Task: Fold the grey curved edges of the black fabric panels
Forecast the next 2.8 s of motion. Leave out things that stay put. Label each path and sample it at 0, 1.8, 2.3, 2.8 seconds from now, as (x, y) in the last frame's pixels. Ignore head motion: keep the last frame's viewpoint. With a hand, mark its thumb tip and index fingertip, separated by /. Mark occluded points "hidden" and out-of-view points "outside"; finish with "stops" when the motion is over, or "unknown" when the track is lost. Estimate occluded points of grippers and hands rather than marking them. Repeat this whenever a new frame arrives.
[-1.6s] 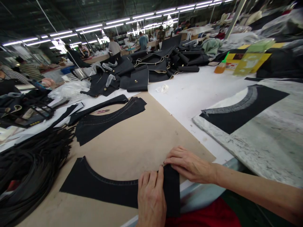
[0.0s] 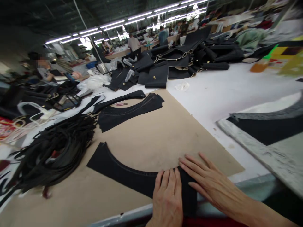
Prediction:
black curved fabric panel with folded edge: (140, 183) (143, 143) (125, 112) (132, 109)
black fabric panel with grey curved edge: (279, 125) (279, 125) (279, 125) (292, 118)
left hand: (175, 186)/(179, 170) (101, 142)/(100, 144) unknown
right hand: (191, 182)/(179, 166) (172, 120)/(167, 124) (157, 98)/(152, 96) (268, 123)/(257, 118)

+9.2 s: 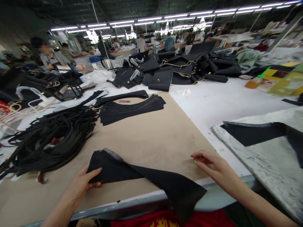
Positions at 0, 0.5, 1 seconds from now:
black fabric panel with grey curved edge: (144, 173) (144, 174) (153, 166)
right hand: (197, 161)/(192, 161) (196, 186)/(196, 185) (200, 167)/(194, 156)

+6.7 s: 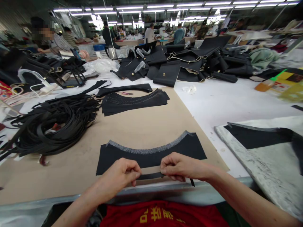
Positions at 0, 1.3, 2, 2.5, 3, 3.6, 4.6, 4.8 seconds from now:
narrow black strip: (151, 176) outside hidden hidden hidden hidden hidden hidden
long narrow black strip: hidden hidden hidden (37, 135) (57, 135) (99, 165) (123, 161) (122, 161)
left hand: (141, 173)/(139, 180) outside (40, 174)/(49, 169) (54, 141)/(60, 141) (80, 132)/(84, 136) (120, 153)/(121, 158) (141, 152)/(141, 155) (141, 152)/(142, 154)

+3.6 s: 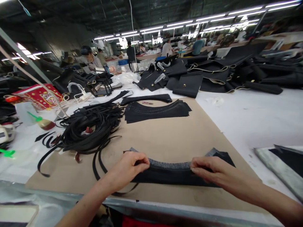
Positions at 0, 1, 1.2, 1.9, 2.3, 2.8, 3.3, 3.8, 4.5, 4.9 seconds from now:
black fabric panel with grey curved edge: (173, 175) (173, 175) (173, 175) (173, 175) (173, 175) (176, 176) (174, 176) (172, 176) (163, 173) (162, 171)
long narrow black strip: (128, 173) (146, 173) (145, 173) (145, 173) (145, 173) (143, 173) (142, 174) (139, 177) (143, 161) (143, 161)
left hand: (147, 165)/(147, 170) (165, 167)/(165, 170) (164, 167)/(165, 169) (164, 166)/(164, 168) (164, 166)/(164, 168) (162, 165)/(164, 168) (160, 164)/(163, 168) (161, 165)/(162, 163) (172, 180)/(188, 169) (177, 179)/(192, 167)
right hand: (191, 167)/(202, 179) (195, 166)/(202, 175) (194, 165)/(201, 175) (191, 163)/(196, 173) (190, 164)/(196, 173) (189, 164)/(194, 173) (188, 164)/(193, 172) (188, 166)/(193, 170) (204, 160)/(211, 164) (206, 160)/(208, 164)

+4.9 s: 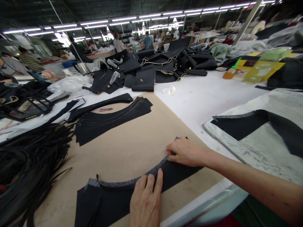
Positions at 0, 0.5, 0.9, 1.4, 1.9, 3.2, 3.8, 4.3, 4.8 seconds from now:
black fabric panel with grey curved edge: (134, 190) (136, 191) (139, 188) (139, 189) (140, 188) (141, 189) (148, 187) (144, 189) (145, 186)
long narrow black strip: (99, 199) (100, 197) (102, 189) (102, 187) (102, 188) (102, 189) (99, 207) outside outside
left hand: (149, 192)/(160, 170) (154, 186)/(162, 170) (158, 182)/(166, 165) (162, 179)/(168, 163) (162, 177)/(168, 162) (163, 177)/(169, 162) (165, 180)/(163, 165) (102, 194)/(109, 186) (103, 191)/(103, 194)
right hand: (170, 156)/(174, 158) (173, 154)/(176, 150) (177, 147)/(179, 148) (178, 146)/(178, 144) (179, 143)/(180, 145) (180, 142)/(180, 144) (177, 143)/(180, 144) (136, 194)/(126, 197) (138, 192)/(126, 193)

